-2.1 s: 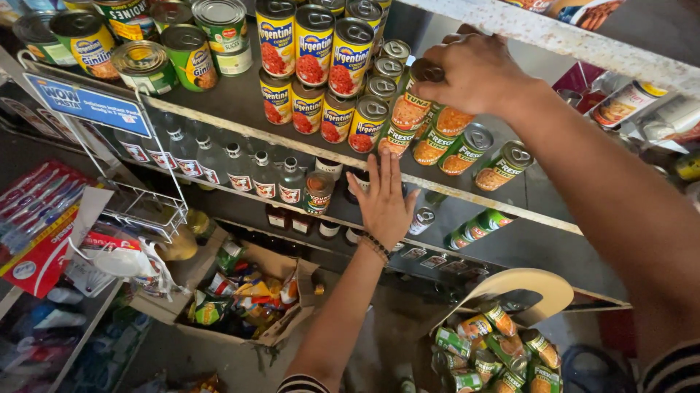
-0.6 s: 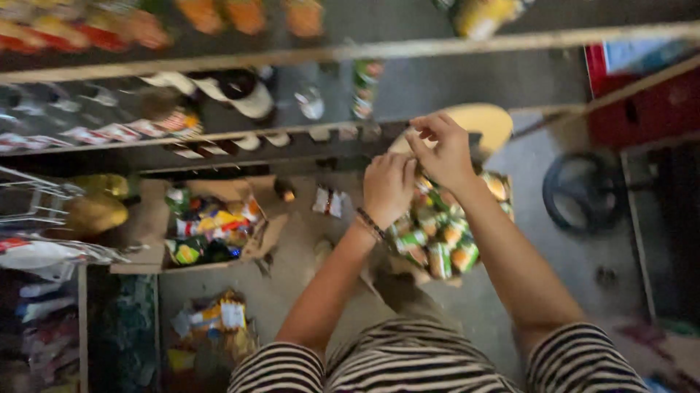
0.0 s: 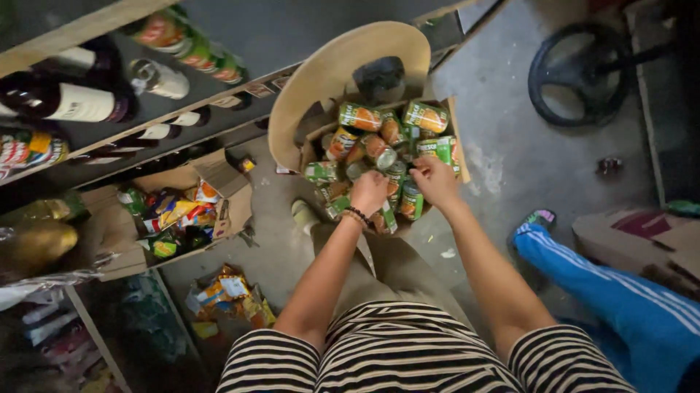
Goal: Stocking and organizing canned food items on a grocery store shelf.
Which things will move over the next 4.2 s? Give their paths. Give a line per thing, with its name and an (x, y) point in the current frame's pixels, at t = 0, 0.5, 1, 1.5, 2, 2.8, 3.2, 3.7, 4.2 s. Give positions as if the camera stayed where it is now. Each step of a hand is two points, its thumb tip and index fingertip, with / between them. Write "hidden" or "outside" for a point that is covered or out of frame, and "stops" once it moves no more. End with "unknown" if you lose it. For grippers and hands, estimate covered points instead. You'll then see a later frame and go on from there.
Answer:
green Fresca tuna can: hidden (394, 173) (396, 173) (398, 149) (309, 145) outside outside outside outside
left hand: (386, 176)/(381, 183) (405, 179)/(384, 177) (409, 182)/(383, 166) (376, 164)/(382, 152) (321, 181)/(291, 145) (47, 129)/outside outside outside outside
right hand: (412, 171)/(417, 163) (408, 190)/(408, 174) (404, 187)/(407, 167) (402, 159)/(399, 155) (327, 147)/(327, 138) outside outside outside outside

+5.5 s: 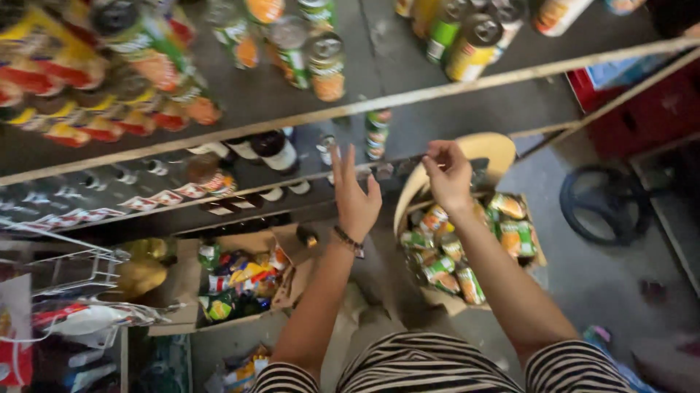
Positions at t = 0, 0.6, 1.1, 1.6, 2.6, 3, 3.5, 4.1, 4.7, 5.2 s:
green Fresca tuna can: hidden (465, 279) (440, 278) (451, 272) (431, 191) (372, 104) (319, 2) (334, 5) (317, 26) (317, 26)
left hand: (368, 178)/(345, 144) (433, 264)/(425, 256) (426, 277)/(429, 279) (444, 276)/(438, 265) (416, 210)/(408, 181) (364, 133)/(346, 94) (336, 125)/(302, 91) (350, 124)/(321, 78) (361, 158)/(336, 119) (414, 231)/(408, 219)
right hand: (426, 159)/(431, 146) (479, 248)/(480, 242) (460, 290)/(450, 274) (461, 288)/(450, 272) (428, 200)/(422, 186) (364, 119)/(368, 94) (323, 30)/(335, 5) (336, 30)/(351, 5) (374, 100)/(379, 66) (443, 183)/(446, 171)

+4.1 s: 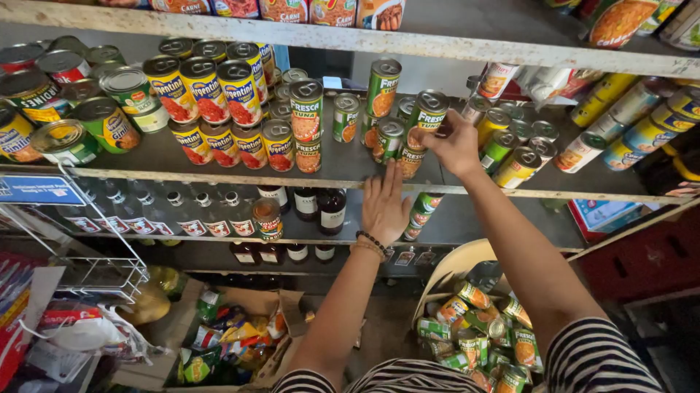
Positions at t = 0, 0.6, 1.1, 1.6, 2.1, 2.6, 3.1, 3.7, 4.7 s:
green Fresca tuna can: (427, 120) (409, 128) stops
green Fresca tuna can: (494, 361) (494, 361) (494, 361) (494, 361) (489, 366) (483, 361) (490, 343) (428, 304) (390, 221)
left hand: (408, 197)/(396, 161) (407, 227)/(395, 193) (434, 308)/(429, 296) (477, 359)/(475, 353) (492, 367)/(481, 355) (496, 366)/(480, 349) (484, 325)/(478, 323) (418, 294)/(415, 287) (390, 241)/(375, 207)
right hand: (416, 134)/(428, 123) (429, 185)/(438, 163) (466, 266)/(469, 256) (516, 343)/(518, 337) (500, 377)/(493, 368) (487, 380)/(489, 363) (497, 340)/(488, 335) (433, 303)/(426, 299) (387, 230)/(389, 214)

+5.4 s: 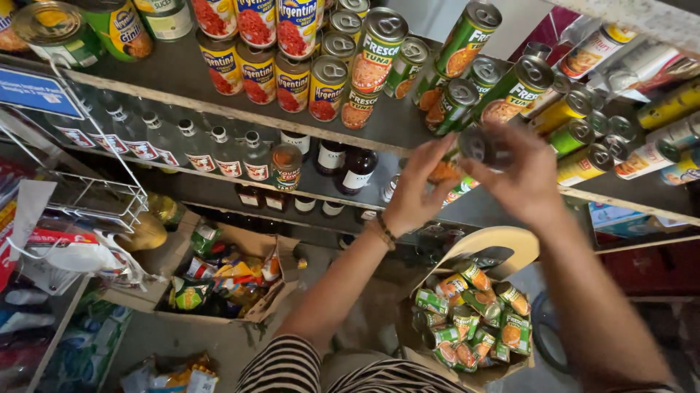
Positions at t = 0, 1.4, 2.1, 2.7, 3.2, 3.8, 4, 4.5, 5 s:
green Fresca tuna can: (468, 153) (485, 71) (514, 48) stops
green Fresca tuna can: hidden hidden hidden (451, 330) (434, 327) (433, 337) (436, 336) (454, 318) (445, 240)
left hand: (455, 181)/(450, 133) (435, 136)/(419, 87) (442, 193)/(447, 152) (438, 297)/(438, 289) (432, 335)/(412, 316) (420, 332)/(426, 344) (419, 335)/(424, 344) (438, 319)/(450, 321) (419, 253)/(436, 247)
right hand: (465, 164)/(480, 128) (487, 55)/(517, 50) (507, 204)/(530, 188) (497, 307)/(502, 298) (467, 348)/(466, 343) (446, 346)/(442, 342) (443, 338)/(443, 344) (458, 317)/(449, 314) (440, 244)/(433, 233)

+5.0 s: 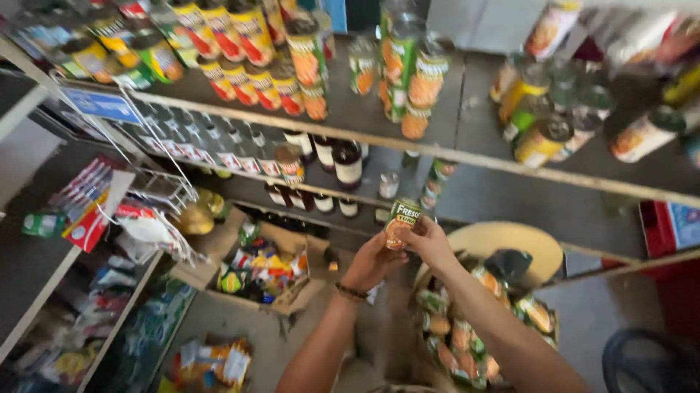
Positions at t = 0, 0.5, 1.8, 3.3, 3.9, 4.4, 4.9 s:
stack of two Fresca tuna cans: (310, 68) (310, 68) (310, 68) (323, 66) (326, 56) (352, 35) (363, 35)
green Fresca tuna can: (401, 224) (344, 95) (357, 12) (352, 100) stops
left hand: (380, 236)/(401, 233) (327, 123)/(352, 113) (351, 126)/(319, 96) (348, 135)/(339, 122) (358, 111)/(346, 106) (359, 69)/(361, 63) (368, 61)/(361, 64)
right hand: (401, 229)/(401, 221) (349, 116)/(355, 98) (362, 21)/(375, 9) (329, 90)/(339, 48) (335, 58)/(327, 25) (359, 27)/outside (369, 21)/outside

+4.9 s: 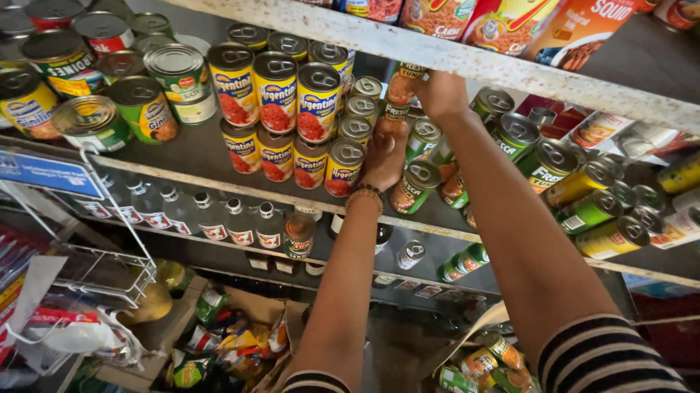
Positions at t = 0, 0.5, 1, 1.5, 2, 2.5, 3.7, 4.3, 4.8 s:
left hand: (405, 128)/(381, 123) (404, 127)/(380, 122) (404, 129)/(383, 117) (393, 153)/(383, 139) outside outside outside outside outside
right hand: (409, 85)/(418, 58) (406, 79)/(411, 63) (406, 83)/(414, 68) (459, 140)/(446, 102) outside outside outside outside outside

